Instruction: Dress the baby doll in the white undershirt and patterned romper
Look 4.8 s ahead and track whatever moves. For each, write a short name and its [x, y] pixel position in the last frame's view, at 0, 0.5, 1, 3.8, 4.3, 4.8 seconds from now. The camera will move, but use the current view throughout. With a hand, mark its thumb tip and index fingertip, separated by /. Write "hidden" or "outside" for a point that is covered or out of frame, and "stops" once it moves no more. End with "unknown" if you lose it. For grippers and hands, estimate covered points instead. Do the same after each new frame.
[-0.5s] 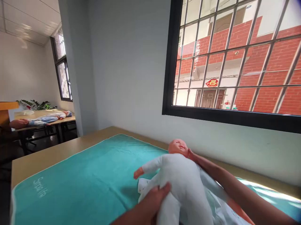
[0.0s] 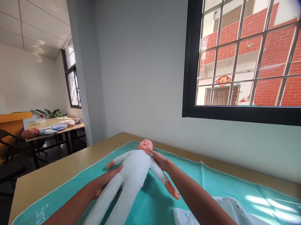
baby doll with white cloth body: [208, 215] [128, 171] hidden hidden hidden hidden
white undershirt: [221, 214] [221, 214] outside hidden hidden hidden

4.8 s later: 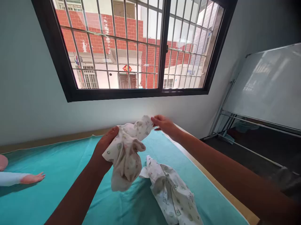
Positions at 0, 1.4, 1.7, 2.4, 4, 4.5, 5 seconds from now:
patterned long-sleeved baby top: [172, 194] [172, 196] [104, 159] [70, 200] [82, 223] outside [103, 165]
patterned baby pants: [127, 150] [178, 125] [177, 141] [175, 165] stops
left hand: [120, 126]/[123, 132] [156, 182]/[161, 171] [105, 141]/[104, 146] [85, 152]/[81, 161] [71, 188]/[57, 197] unknown
right hand: [151, 117]/[153, 121] [187, 101]/[188, 102] unknown

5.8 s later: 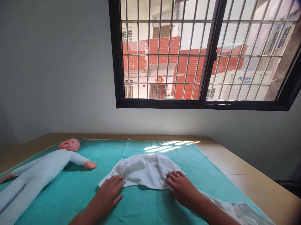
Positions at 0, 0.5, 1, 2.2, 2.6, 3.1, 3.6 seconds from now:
patterned long-sleeved baby top: [143, 171] [146, 182] [143, 192] [144, 188] [142, 188] stops
left hand: [117, 194]/[125, 184] [109, 198]/[112, 202] unknown
right hand: [172, 186]/[166, 182] [185, 200]/[181, 205] [175, 169]/[176, 169] [164, 165]/[166, 168] [164, 167]/[167, 168] [161, 162]/[159, 159] [145, 176]/[146, 166]

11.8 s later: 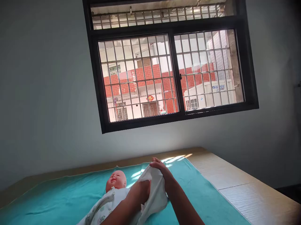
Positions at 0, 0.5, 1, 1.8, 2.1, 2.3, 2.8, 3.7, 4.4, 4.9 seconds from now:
patterned long-sleeved baby top: [129, 203] [127, 202] [109, 219] outside outside outside outside outside outside outside
right hand: [151, 164]/[156, 165] [118, 207]/[118, 199] outside [109, 192]/[111, 197] [111, 187]/[113, 193] [111, 189]/[112, 194] [109, 190]/[109, 195] [108, 190]/[109, 192] [110, 191]/[113, 192] [101, 220]/[108, 215]

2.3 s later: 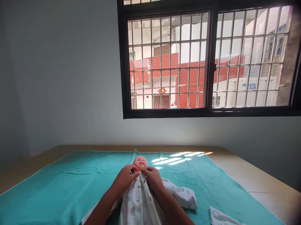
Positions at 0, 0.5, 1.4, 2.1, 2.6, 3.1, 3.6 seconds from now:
patterned long-sleeved baby top: [140, 200] [141, 204] [139, 211] [137, 212] [137, 209] [137, 211] [134, 211]
left hand: [138, 173]/[137, 176] [140, 173]/[137, 175] [142, 170]/[141, 167] [141, 171]/[142, 166] [140, 188]/[142, 189] [144, 188]/[145, 187] [133, 179]/[132, 182]
right hand: [143, 170]/[144, 175] [142, 171]/[141, 175] [143, 171]/[141, 173] [143, 172]/[144, 173] [143, 195]/[148, 192] [147, 184]/[149, 190] [155, 177]/[156, 183]

